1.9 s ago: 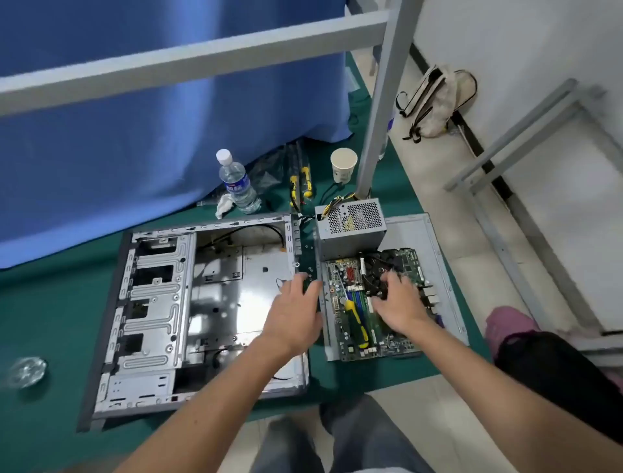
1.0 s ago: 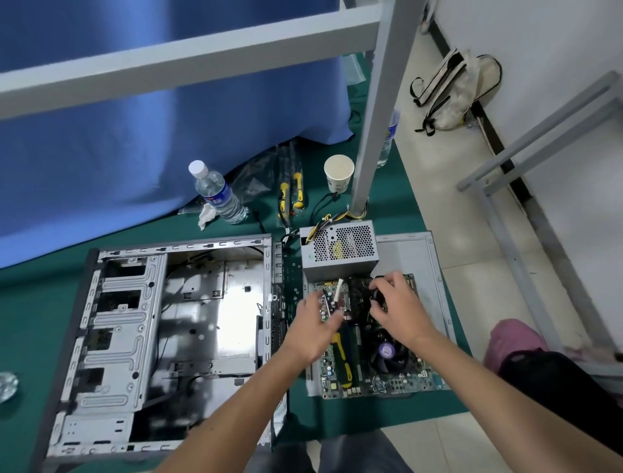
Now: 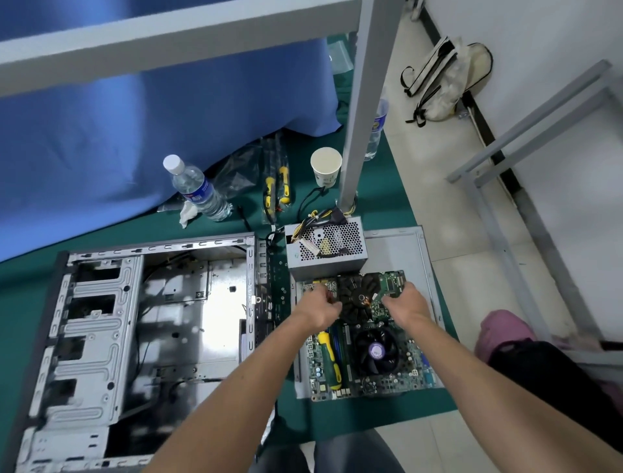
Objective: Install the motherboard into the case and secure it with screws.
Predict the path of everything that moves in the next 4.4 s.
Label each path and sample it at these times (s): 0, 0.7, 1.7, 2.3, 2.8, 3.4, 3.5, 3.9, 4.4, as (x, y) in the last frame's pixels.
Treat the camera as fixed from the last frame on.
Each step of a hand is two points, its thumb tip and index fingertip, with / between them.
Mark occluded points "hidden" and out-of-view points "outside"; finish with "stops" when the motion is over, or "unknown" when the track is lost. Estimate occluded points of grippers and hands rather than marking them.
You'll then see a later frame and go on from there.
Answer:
black hard drive with green circuit board: (368, 296) (362, 297) (166, 320) (129, 331) (107, 340) (157, 330) (176, 313) (179, 292) (181, 285)
left hand: (337, 300)/(324, 288) (324, 302)/(322, 296) (133, 317)/(147, 306) (88, 321)/(123, 294) (71, 319)/(97, 303) (83, 334)/(97, 296) (63, 313)/(55, 280) (73, 292)/(62, 266) (75, 294)/(65, 265)
right hand: (385, 298)/(402, 289) (373, 302)/(391, 275) (185, 315)/(184, 286) (134, 326)/(135, 339) (92, 405)/(133, 307) (186, 320)/(175, 295) (205, 305)/(196, 279) (206, 281)/(203, 258) (204, 275)/(199, 253)

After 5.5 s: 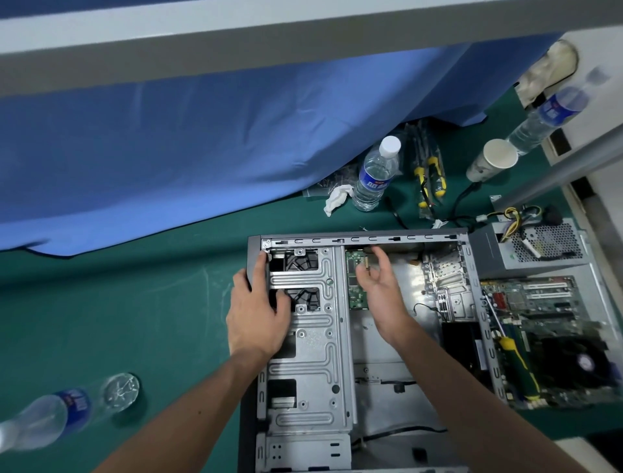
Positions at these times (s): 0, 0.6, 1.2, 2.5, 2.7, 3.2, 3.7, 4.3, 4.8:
black hard drive with green circuit board: (354, 280) (303, 297) stops
left hand: (281, 289)/(260, 251) (274, 299)/(260, 252) (275, 301)/(259, 252) (276, 303)/(261, 254) (276, 303)/(260, 253) (276, 301)/(260, 253) (281, 292)/(259, 253) (391, 371)/(366, 321) (386, 380)/(368, 338)
right hand: (356, 265)/(364, 245) (344, 279)/(347, 257) (344, 280)/(344, 259) (344, 281)/(345, 260) (344, 280)/(347, 260) (348, 283)/(350, 264) (451, 319)/(473, 282) (479, 319)/(474, 294) (511, 365)/(520, 352)

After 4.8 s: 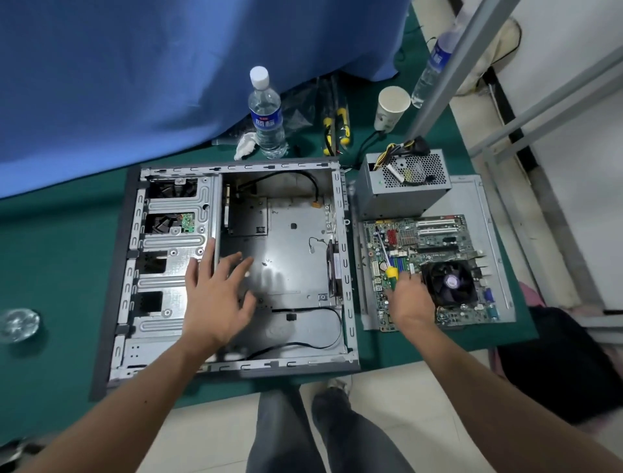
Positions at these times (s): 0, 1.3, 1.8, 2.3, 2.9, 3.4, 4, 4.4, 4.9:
yellow and green screwdriver: (392, 272) (361, 281) (360, 282) (367, 284) (365, 283) (354, 282) (356, 284) (372, 282) (375, 263)
left hand: (251, 293)/(246, 262) (252, 294)/(248, 269) (252, 294)/(247, 271) (252, 294)/(246, 271) (254, 293)/(247, 271) (253, 294)/(245, 271) (255, 294)/(246, 273) (255, 294)/(245, 273) (260, 288)/(258, 274)
right hand: (391, 291)/(403, 280) (375, 293)/(361, 296) (368, 293)/(362, 295) (366, 294)/(364, 300) (357, 294)/(359, 297) (350, 290)/(351, 295) (356, 294)/(351, 294) (360, 283)/(362, 294) (348, 265)/(346, 270)

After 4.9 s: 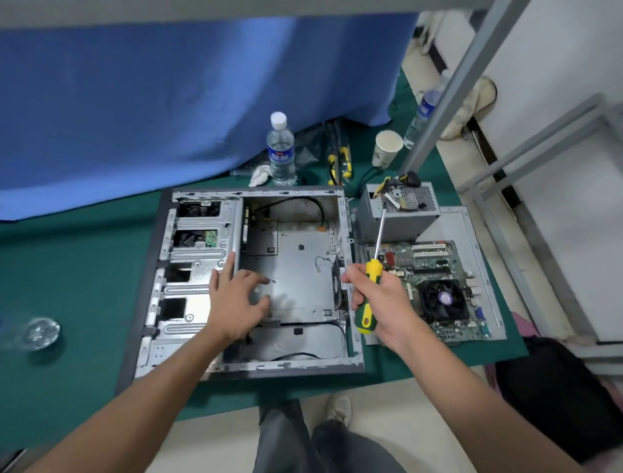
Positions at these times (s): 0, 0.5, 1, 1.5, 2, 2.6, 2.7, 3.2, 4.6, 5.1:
yellow and green screwdriver: (374, 270) (271, 239) (301, 247) (305, 250) (275, 271) (202, 203) (194, 196) (197, 197) (188, 203) (189, 203)
left hand: (271, 293)/(268, 283) (242, 249)/(244, 240) (209, 227)/(200, 215) (211, 228)/(205, 222) (213, 263)/(214, 263) (208, 251)/(205, 252) (211, 241)/(210, 243) (220, 240)/(218, 240) (196, 233)/(201, 208) (195, 234)/(200, 210)
right hand: (351, 271)/(349, 275) (247, 239)/(246, 253) (282, 251)/(310, 264) (296, 256)/(313, 261) (281, 281)/(273, 263) (207, 187)/(212, 169) (191, 181)/(200, 160) (195, 187)/(192, 164) (194, 191)/(182, 180) (194, 176)/(190, 176)

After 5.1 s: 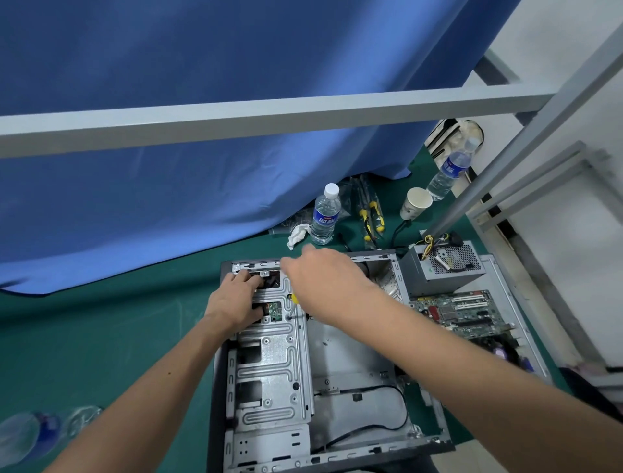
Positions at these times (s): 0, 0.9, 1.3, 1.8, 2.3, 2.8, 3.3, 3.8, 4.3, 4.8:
right hand: (299, 271)/(292, 270) (288, 275)/(289, 271) (289, 276)/(293, 272) (269, 282)/(294, 269) (281, 287)/(290, 269) (293, 283)/(288, 274) (280, 282)/(289, 276) (271, 284)/(293, 270) (275, 291)/(288, 270) (296, 290)/(296, 277)

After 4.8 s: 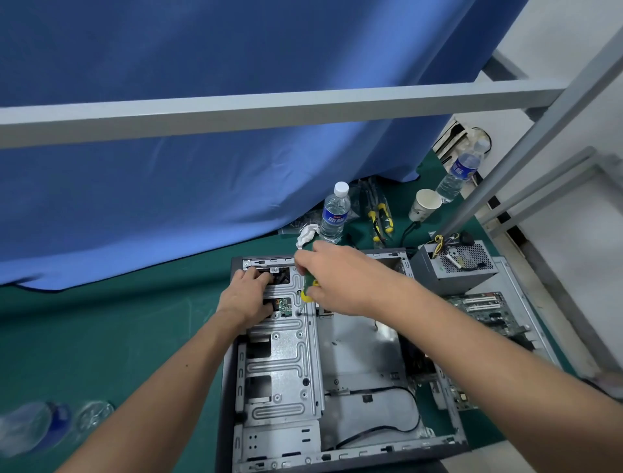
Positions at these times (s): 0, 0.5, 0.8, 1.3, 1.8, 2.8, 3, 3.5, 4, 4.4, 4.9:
yellow and green screwdriver: (307, 294) (305, 302) (340, 298) (388, 294) (466, 323) (430, 376) (451, 368) (454, 317) (359, 316) (356, 315) (366, 328)
left hand: (272, 302)/(271, 275) (272, 303)/(270, 276) (270, 301)/(270, 276) (293, 320)/(275, 295) (320, 337)/(293, 304) (317, 340)/(292, 307) (318, 339)/(292, 306) (324, 341)/(296, 310) (323, 333)/(310, 312) (336, 336)/(342, 323) (326, 329)/(328, 323)
right hand: (308, 281)/(308, 268) (296, 289)/(303, 270) (295, 282)/(303, 275) (406, 289)/(405, 294) (446, 335)/(453, 349) (435, 383)/(431, 391) (438, 367)/(443, 381) (432, 319)/(436, 324) (338, 319)/(341, 327) (333, 324)/(335, 334) (346, 331)/(367, 349)

